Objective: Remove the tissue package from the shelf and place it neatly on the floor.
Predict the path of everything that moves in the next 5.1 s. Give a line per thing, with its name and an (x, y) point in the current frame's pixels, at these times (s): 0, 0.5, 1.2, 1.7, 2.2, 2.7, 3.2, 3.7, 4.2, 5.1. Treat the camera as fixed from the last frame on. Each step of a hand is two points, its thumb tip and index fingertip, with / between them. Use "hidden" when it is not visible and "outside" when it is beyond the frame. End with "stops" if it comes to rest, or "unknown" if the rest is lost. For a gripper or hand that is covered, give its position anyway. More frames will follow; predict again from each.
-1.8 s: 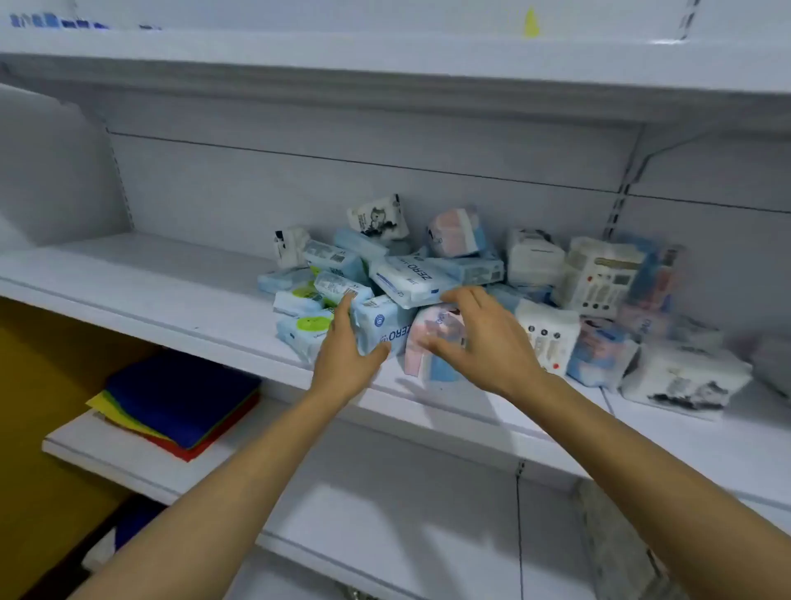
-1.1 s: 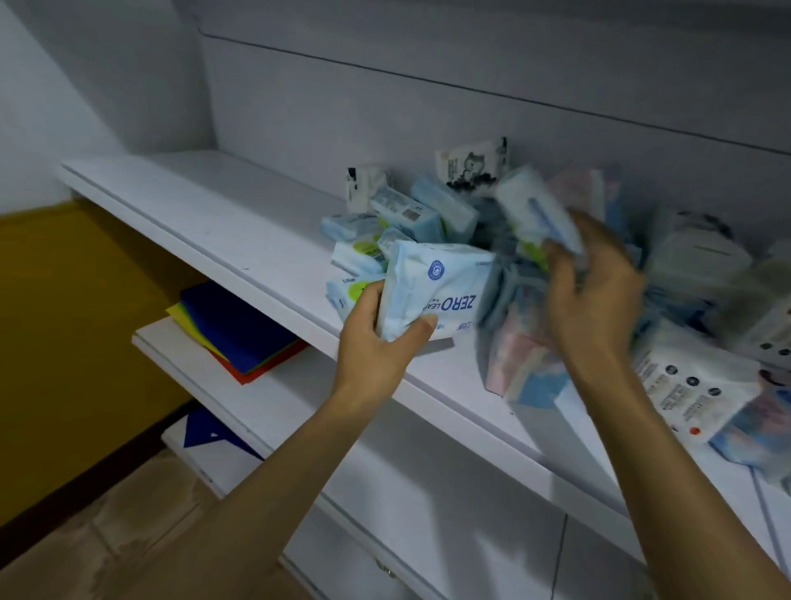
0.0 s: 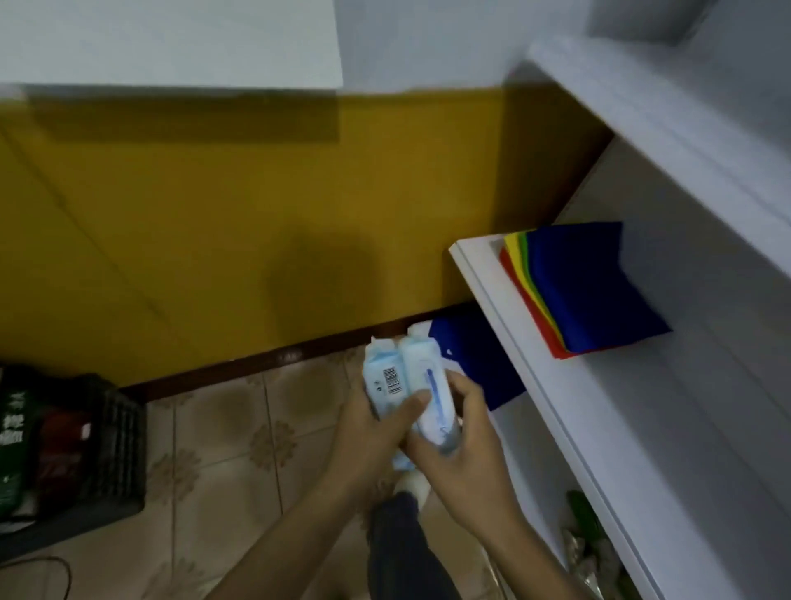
light blue tissue pack: (386, 384) (384, 379) (408, 393) stops
light blue tissue pack: (429, 390) (408, 365) (425, 398) stops
left hand: (433, 394)/(414, 370) (391, 375)/(379, 376) (416, 395)/(406, 394) (403, 388)/(400, 381) (416, 341)/(421, 305) (543, 262)/(595, 183) unknown
right hand: (394, 428)/(425, 372) (410, 380)/(412, 372) (427, 409)/(431, 414) (421, 399)/(435, 404) (431, 356)/(455, 335) (550, 300)/(619, 255) unknown

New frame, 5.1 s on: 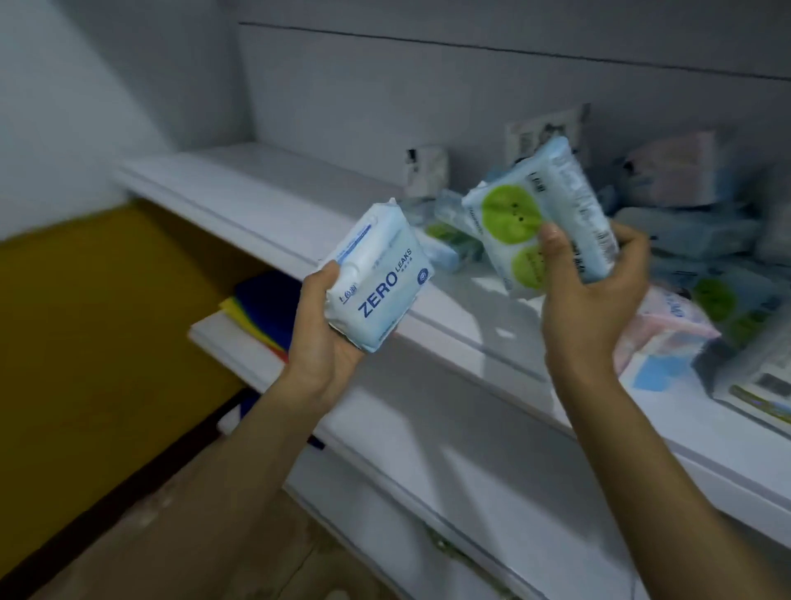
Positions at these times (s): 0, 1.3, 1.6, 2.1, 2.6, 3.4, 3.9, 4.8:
light blue tissue pack: (377, 276) (64, 512) (135, 496) (204, 511) (218, 506) hidden hidden hidden
light blue tissue pack: (541, 220) (64, 469) (155, 463) (218, 497) (232, 490) hidden hidden hidden
left hand: (334, 269)/(367, 255) (23, 524)/(15, 508) (132, 465)/(122, 473) (205, 494)/(199, 508) (225, 510)/(216, 514) (168, 417)/(180, 376) (244, 466)/(276, 396) (629, 383)/(643, 304)
right hand: (541, 229)/(579, 235) outside/(51, 465) (145, 464)/(147, 450) (217, 493)/(220, 488) (238, 500)/(241, 486) (199, 428)/(202, 390) (231, 502)/(290, 452) (632, 530)/(696, 474)

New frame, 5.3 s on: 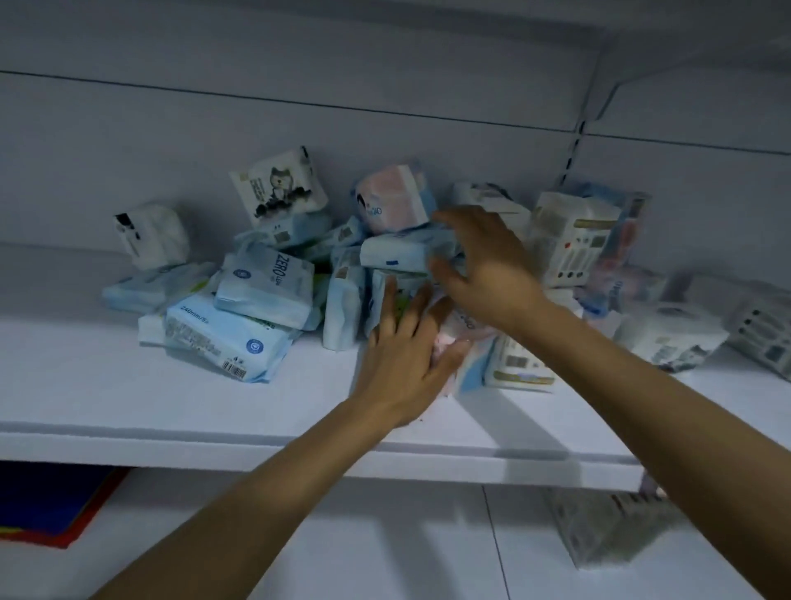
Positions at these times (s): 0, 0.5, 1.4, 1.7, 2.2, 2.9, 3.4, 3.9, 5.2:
light blue tissue pack: (345, 303) (343, 297) (294, 286) (157, 465) hidden outside outside outside hidden
light blue tissue pack: (405, 250) (387, 254) (376, 213) (163, 361) hidden outside outside outside hidden
left hand: (462, 333)/(444, 287) (370, 307)/(325, 272) (288, 265)/(266, 264) (62, 496)/(41, 438) unknown
right hand: (431, 258)/(436, 217) (389, 261)/(396, 232) (384, 173)/(358, 185) (75, 319)/(99, 378) unknown

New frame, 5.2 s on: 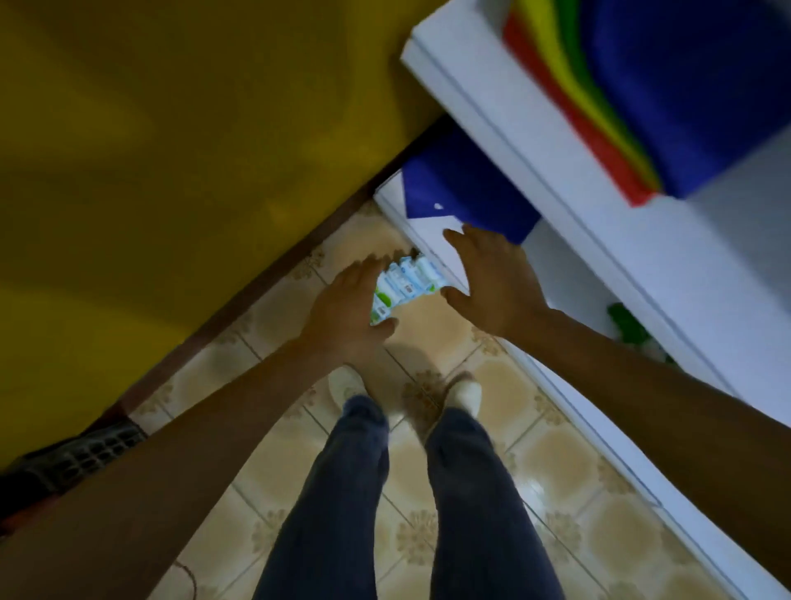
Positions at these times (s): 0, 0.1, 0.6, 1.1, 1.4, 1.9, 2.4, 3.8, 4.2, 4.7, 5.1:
light blue tissue pack: hidden hidden hidden hidden hidden hidden hidden hidden hidden outside (465, 361)
light blue tissue pack: hidden hidden hidden hidden hidden hidden hidden hidden hidden outside (499, 329)
left hand: (400, 321)/(377, 259) (430, 320)/(408, 242) unknown
right hand: (441, 283)/(448, 221) (468, 292)/(477, 214) unknown

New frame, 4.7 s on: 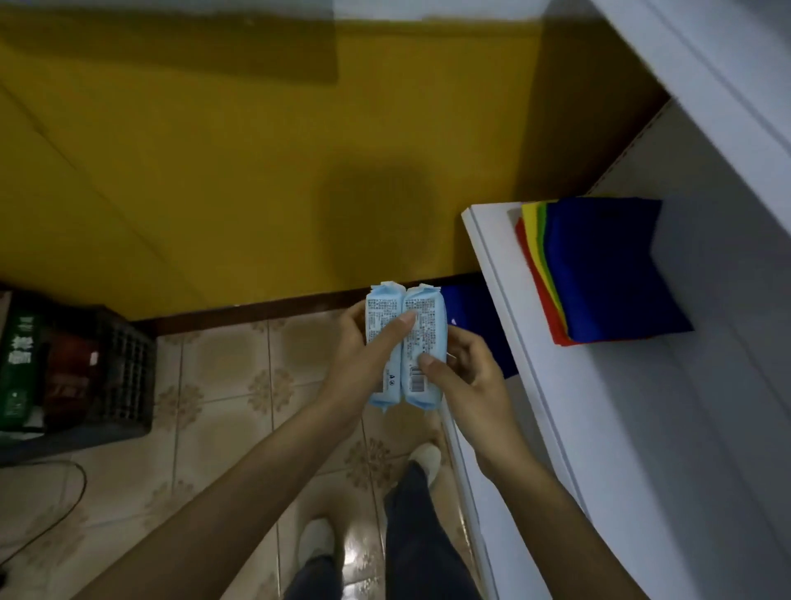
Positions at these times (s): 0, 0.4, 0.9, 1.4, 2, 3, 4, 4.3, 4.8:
light blue tissue pack: (384, 344) (409, 332) (397, 388) (414, 389) stops
light blue tissue pack: (424, 344) (434, 325) (414, 387) (431, 393) (429, 382) stops
left hand: (414, 314)/(390, 299) (410, 327)/(404, 322) (397, 384)/(391, 387) (416, 399)/(412, 391) (409, 377)/(411, 354) (518, 514)/(585, 457) unknown
right hand: (424, 355)/(438, 323) (425, 337)/(432, 322) (410, 391)/(415, 390) (426, 406)/(429, 408) (419, 385)/(437, 373) (530, 575)/(619, 564) unknown

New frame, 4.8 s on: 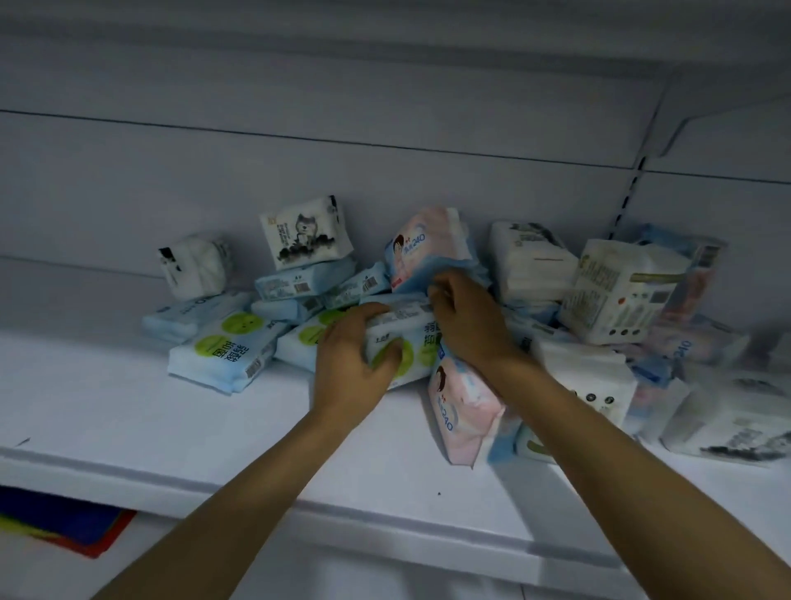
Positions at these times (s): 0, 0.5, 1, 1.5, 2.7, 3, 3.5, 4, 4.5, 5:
light blue tissue pack: (402, 340) (341, 358) (346, 409) outside outside outside outside outside outside outside
light blue tissue pack: hidden (411, 336) (399, 296) outside outside outside outside outside outside outside
left hand: (400, 341)/(391, 302) (341, 345)/(264, 319) (342, 447)/(297, 408) outside outside outside outside outside outside outside
right hand: (435, 287)/(430, 282) (416, 320)/(418, 298) (400, 277)/(405, 269) outside outside outside outside outside outside outside

